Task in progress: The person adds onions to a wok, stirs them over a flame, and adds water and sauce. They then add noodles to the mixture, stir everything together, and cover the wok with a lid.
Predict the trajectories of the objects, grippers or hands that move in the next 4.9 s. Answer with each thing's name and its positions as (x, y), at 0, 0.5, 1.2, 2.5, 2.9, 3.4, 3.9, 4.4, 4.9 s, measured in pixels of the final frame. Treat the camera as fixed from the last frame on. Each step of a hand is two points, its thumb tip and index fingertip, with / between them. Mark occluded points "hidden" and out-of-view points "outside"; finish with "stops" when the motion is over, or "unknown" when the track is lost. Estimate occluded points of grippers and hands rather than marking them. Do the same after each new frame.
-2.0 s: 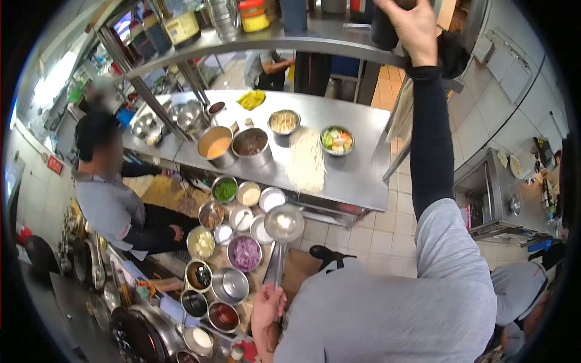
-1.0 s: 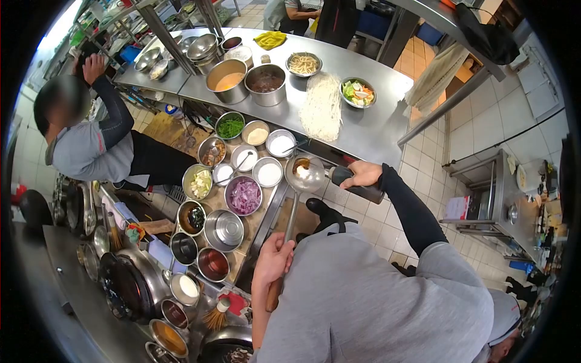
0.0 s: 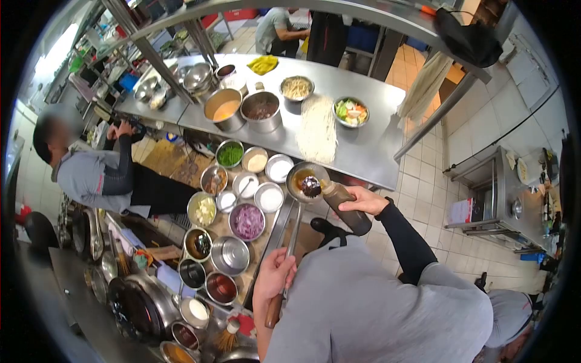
long steel ladle with wooden handle: (300, 213) (294, 206) (288, 212) (291, 208) (298, 195) (299, 193) (299, 182) (298, 177) (267, 236)
squeeze bottle of brown sauce: (346, 208) outside stops
squeeze bottle of dark soy sauce: outside outside outside (342, 192) (369, 57) (342, 137) (347, 141) outside hidden
left hand: (293, 257)/(293, 252) (289, 256)/(287, 250) (290, 258)/(287, 252) (290, 254)/(289, 248) (296, 242)/(293, 235) (301, 238)/(299, 234) (302, 227)/(298, 224) (303, 224)/(300, 217) (293, 270)/(291, 265)
right hand: (340, 208)/(331, 201) outside outside (336, 196)/(328, 184) (379, 73)/(349, 37) (340, 144)/(329, 137) (347, 144)/(333, 133) outside (266, 4)/outside

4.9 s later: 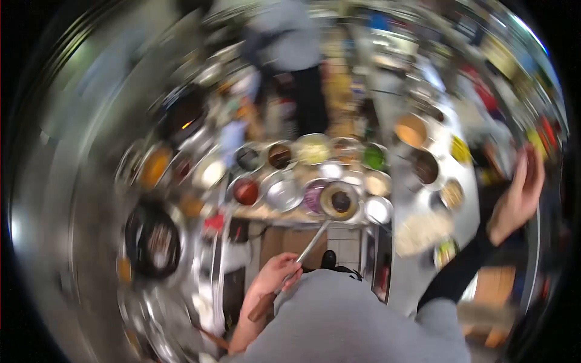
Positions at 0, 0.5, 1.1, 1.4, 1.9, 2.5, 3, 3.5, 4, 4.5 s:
long steel ladle with wooden handle: (322, 229) (190, 237) (150, 238) (148, 255) (148, 231) (164, 241) (172, 235) stops
bundle of white noodles: (423, 232) (423, 232) (423, 232) (423, 232) (423, 232) (423, 232) (423, 232) (426, 228) (396, 247) (391, 251)
left hand: (299, 264)/(301, 259) (211, 255)/(210, 253) (181, 290)/(185, 289) (188, 314)/(190, 315) (201, 318)/(201, 320) (230, 313)/(232, 315) (248, 260)/(245, 261) (374, 247)/(368, 248) (372, 252)/(374, 245) (369, 255)/(371, 248)
right hand: (524, 160)/(533, 147) (242, 258)/(243, 258) (173, 254)/(176, 251) (158, 249)/(160, 254) (173, 244)/(173, 238) (198, 249)/(192, 235) (343, 236)/(347, 232) (404, 250)/(409, 237) (410, 262)/(409, 261) (402, 277)/(403, 276)

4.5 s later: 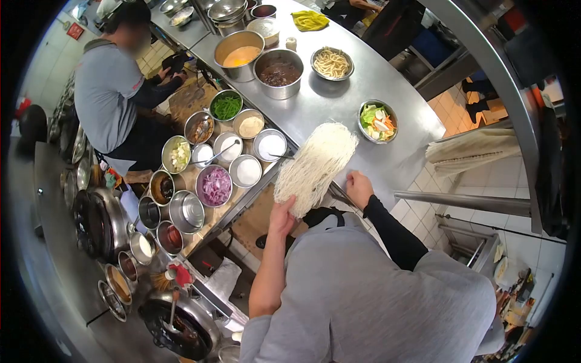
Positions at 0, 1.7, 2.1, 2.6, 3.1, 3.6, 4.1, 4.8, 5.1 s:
long steel ladle with wooden handle: (172, 316) (169, 323) (168, 334) (168, 348) (142, 337) (151, 341) (148, 322) (154, 336) (146, 340)
bundle of white noodles: (315, 169) (210, 343) outside outside (182, 346) (179, 345) outside (185, 359) (182, 346)
left hand: (293, 196)/(292, 186) (249, 350)/(243, 354) outside outside (198, 350)/(201, 350) (192, 349)/(195, 349) outside outside (196, 349)/(199, 349)
right hand: (349, 181)/(350, 179) (181, 303)/(172, 301) (182, 309)/(182, 306) (162, 333)/(168, 338) (146, 326)/(149, 325) (158, 321)/(157, 318) (159, 307)/(159, 304) (155, 321)/(160, 322) (149, 326)/(152, 326)

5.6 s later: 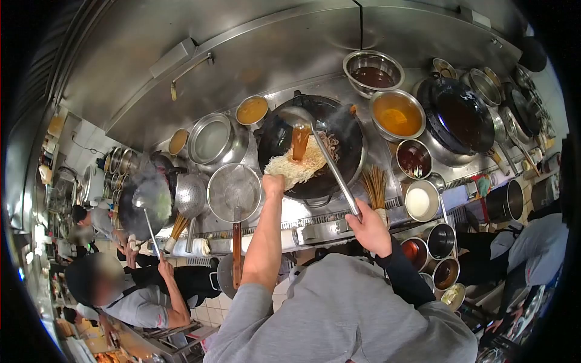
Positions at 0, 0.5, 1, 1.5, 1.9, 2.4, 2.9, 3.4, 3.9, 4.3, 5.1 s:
long steel ladle with wooden handle: (322, 150) (318, 176) (319, 176) (320, 178) (321, 167) (324, 171) (326, 177) (323, 185) (323, 185) (323, 184) (328, 176)
left hand: (280, 177)/(278, 175) (286, 174)/(285, 172) (287, 171)/(285, 170) (287, 167)/(285, 168) (288, 170)/(288, 168) (284, 169)/(290, 170) (291, 166)/(291, 167) (294, 164)/(296, 167) (296, 164)/(294, 166) (294, 163)/(296, 164) (300, 157)/(298, 160)
right hand: (349, 215)/(351, 206) (347, 225)/(352, 221) (346, 228)/(352, 223) (348, 227)/(352, 222) (351, 219)/(354, 214) (354, 221)/(355, 211) (355, 225)/(355, 215) (351, 232)/(353, 224) (350, 232)/(353, 225) (352, 231)/(352, 223) (356, 223)/(359, 216)

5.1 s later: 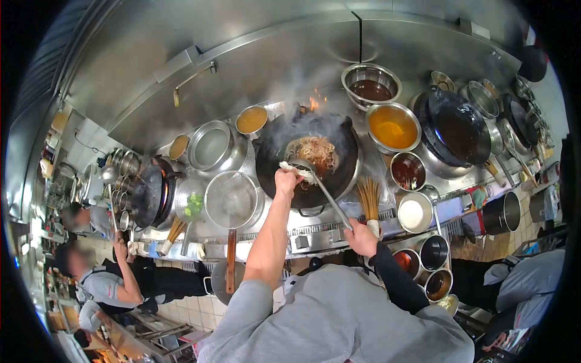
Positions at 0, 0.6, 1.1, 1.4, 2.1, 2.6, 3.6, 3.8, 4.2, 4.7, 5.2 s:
long steel ladle with wooden handle: (321, 186) (333, 157) (332, 159) (316, 168) (315, 183) (326, 192) (320, 197) (323, 198) (312, 200) (365, 148) (306, 180)
bundle of white noodles: (300, 172) (307, 159) (304, 165) (299, 167) (302, 170) (308, 168) (306, 169) (307, 166) (306, 167) (311, 162) (311, 162)
left hand: (295, 167)/(294, 170) (300, 149)/(300, 149) (314, 205)/(313, 205) (314, 219)/(316, 214) (313, 223)/(318, 212) (315, 219)/(320, 212) (284, 279)/(284, 269) (245, 303)/(243, 300) (240, 314)/(240, 312) (233, 302)/(233, 297) (230, 299)/(229, 295)
right hand: (347, 232)/(350, 226) (356, 215)/(361, 200) (355, 209)/(360, 192) (335, 223)/(341, 209) (333, 229)/(337, 221) (347, 241)/(348, 232) (338, 249)/(342, 239) (336, 252)/(338, 249) (307, 261)/(312, 263) (301, 223)/(303, 218) (281, 264)/(287, 262)

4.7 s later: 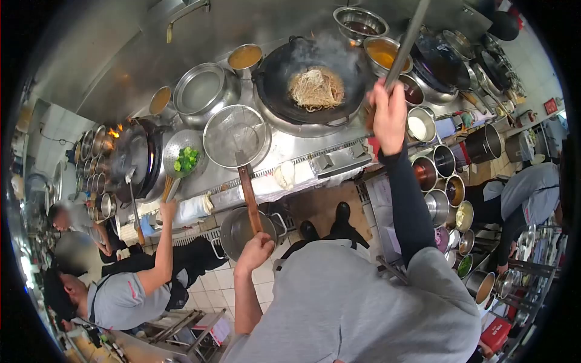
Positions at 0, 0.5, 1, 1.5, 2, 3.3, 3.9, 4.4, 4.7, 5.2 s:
long steel ladle with wooden handle: (410, 36) (339, 82) (253, 166) (252, 170) (252, 170) (252, 170) hidden hidden hidden hidden
steel bowl of pale vegetable strips: hidden hidden hidden hidden (449, 332) (450, 340) (424, 342) stops
left hand: (272, 243)/(268, 239) (267, 241)/(263, 237) (259, 219)/(257, 217) (275, 253)/(275, 252) (285, 215)/(287, 219) (377, 251)/(375, 243) (387, 262)/(385, 256) (396, 271)/(394, 265) (402, 274)/(401, 268) (396, 271)/(395, 264)
right hand: (379, 89)/(378, 86) (331, 169)/(336, 167) (271, 207)/(273, 199) (376, 201)/(373, 199) (370, 257)/(369, 256) (436, 336)/(436, 335) (402, 354)/(402, 355) (407, 357)/(405, 357) (407, 360)/(408, 361) outside/(411, 362)

